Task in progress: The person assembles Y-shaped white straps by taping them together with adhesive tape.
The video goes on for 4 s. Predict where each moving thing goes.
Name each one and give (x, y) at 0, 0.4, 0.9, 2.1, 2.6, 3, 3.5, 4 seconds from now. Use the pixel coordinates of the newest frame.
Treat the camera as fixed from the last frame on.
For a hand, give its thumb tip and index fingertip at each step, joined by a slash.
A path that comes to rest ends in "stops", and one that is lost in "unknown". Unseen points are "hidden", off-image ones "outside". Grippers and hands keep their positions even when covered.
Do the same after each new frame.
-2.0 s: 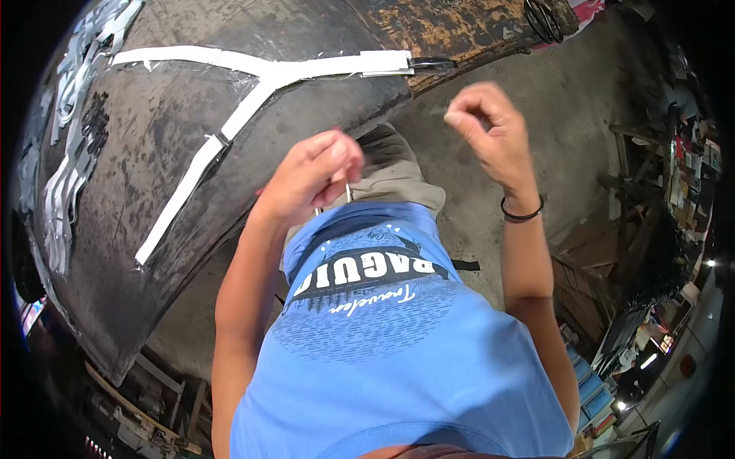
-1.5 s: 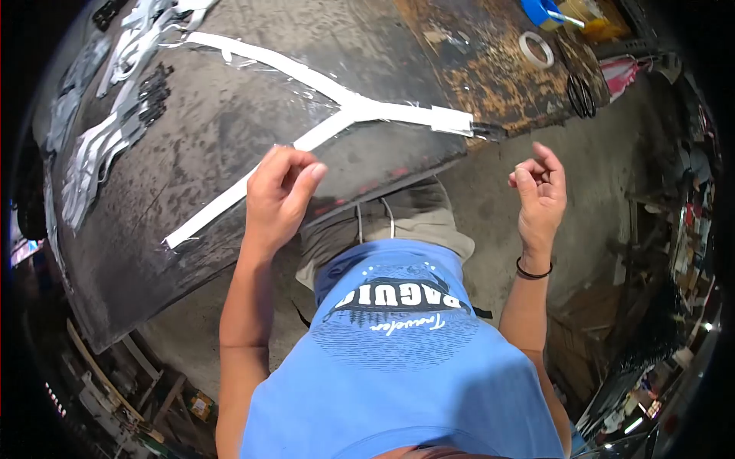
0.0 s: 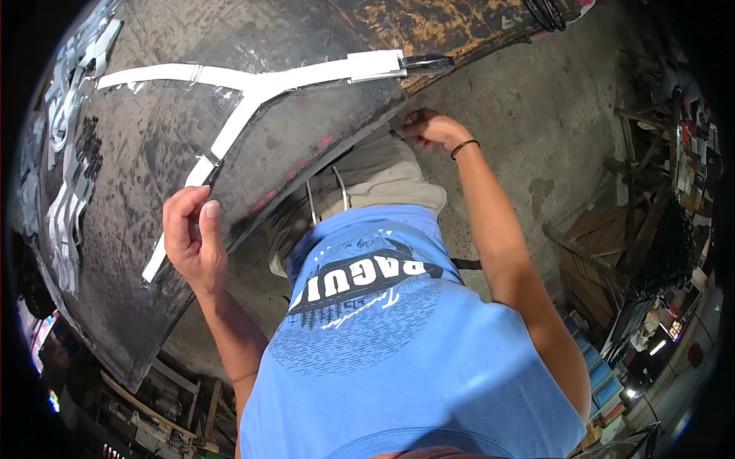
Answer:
white Y-shaped strap: (262, 85) (262, 85) (262, 85) (259, 86) (263, 84) (261, 90) (247, 92) (262, 87)
left hand: (210, 202)/(205, 190) (220, 201)/(214, 189) (222, 126)/(211, 110) (254, 95)/(257, 88) (253, 101)/(257, 90) (256, 94)/(256, 87) (228, 102)/(229, 92) (253, 98)/(253, 91)
right hand: (399, 132)/(406, 133) (401, 174)/(411, 173) (406, 152)/(418, 138) (271, 85)/(271, 78) (274, 82)/(279, 79) (279, 91)/(268, 79) (270, 87)/(273, 79) (275, 82)/(280, 77)

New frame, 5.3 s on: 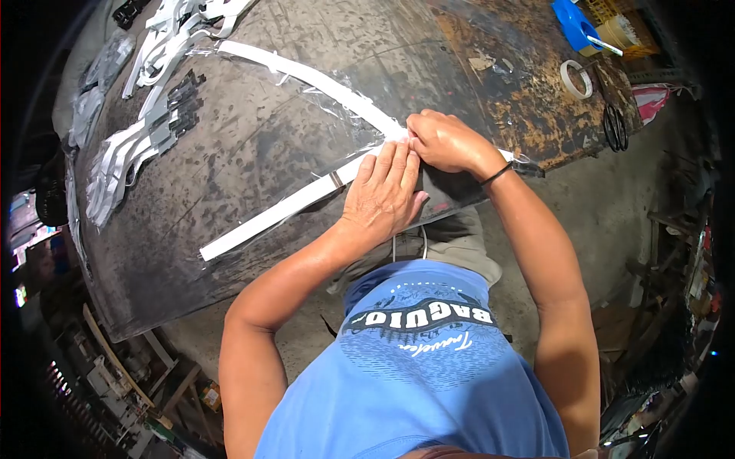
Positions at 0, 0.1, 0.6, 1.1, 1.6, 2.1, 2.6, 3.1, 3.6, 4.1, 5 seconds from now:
white Y-shaped strap: (400, 135) (400, 136) (406, 139) (406, 139) (406, 139) (406, 139) (406, 139) (406, 139) (406, 139) (407, 138) (417, 145)
left hand: (418, 194)/(415, 150) (418, 191)/(413, 148) (419, 187)/(417, 145) (417, 185)/(418, 147) (418, 184)/(419, 147) (403, 179)/(404, 160) (405, 183)/(403, 170) (406, 184)/(403, 168) (406, 183)/(406, 166) (412, 185)/(413, 152) (415, 157)/(423, 136)
right hand: (411, 138)/(417, 134) (411, 139)/(418, 136) (539, 206)/(532, 205) (487, 242)/(485, 241) (479, 244)/(479, 249) (514, 198)/(515, 197) (424, 142)/(431, 142) (423, 141)/(428, 139) (421, 143)/(432, 136) (422, 140)/(436, 126) (453, 153)/(435, 140)

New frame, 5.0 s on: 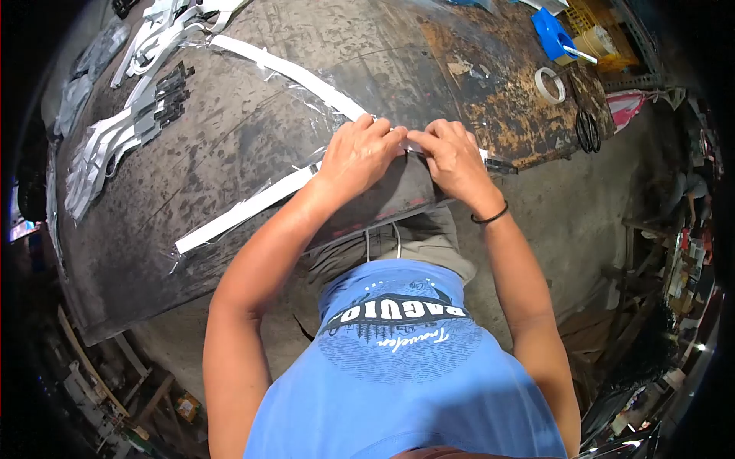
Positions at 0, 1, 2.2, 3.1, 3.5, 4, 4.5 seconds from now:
white Y-shaped strap: (396, 140) (379, 135) (379, 135) (379, 135) (379, 135) (374, 133) (372, 133)
left hand: (394, 152)/(402, 131) (400, 183)/(395, 146) (404, 216)/(410, 201) (426, 199)/(429, 193) (342, 155)/(341, 146) (361, 138)/(364, 134) (361, 160)/(368, 142)
right hand: (430, 149)/(414, 136) (448, 225)/(446, 220) (482, 217)/(478, 217) (454, 190)/(453, 188) (464, 158)/(463, 144) (384, 138)/(376, 92) (379, 132)/(373, 82)

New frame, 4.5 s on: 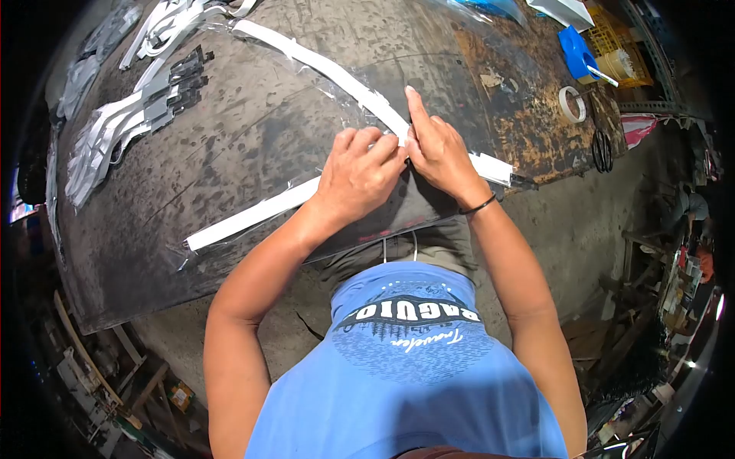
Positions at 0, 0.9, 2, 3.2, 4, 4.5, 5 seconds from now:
white Y-shaped strap: (405, 140) (409, 144) (410, 144) (424, 131) stops
right hand: (412, 140)/(413, 89) (418, 133)/(426, 135) (407, 140)/(424, 135) (507, 177)/(513, 162) (342, 231)/(319, 195) (584, 167)/(577, 166) (588, 153)/(583, 152)

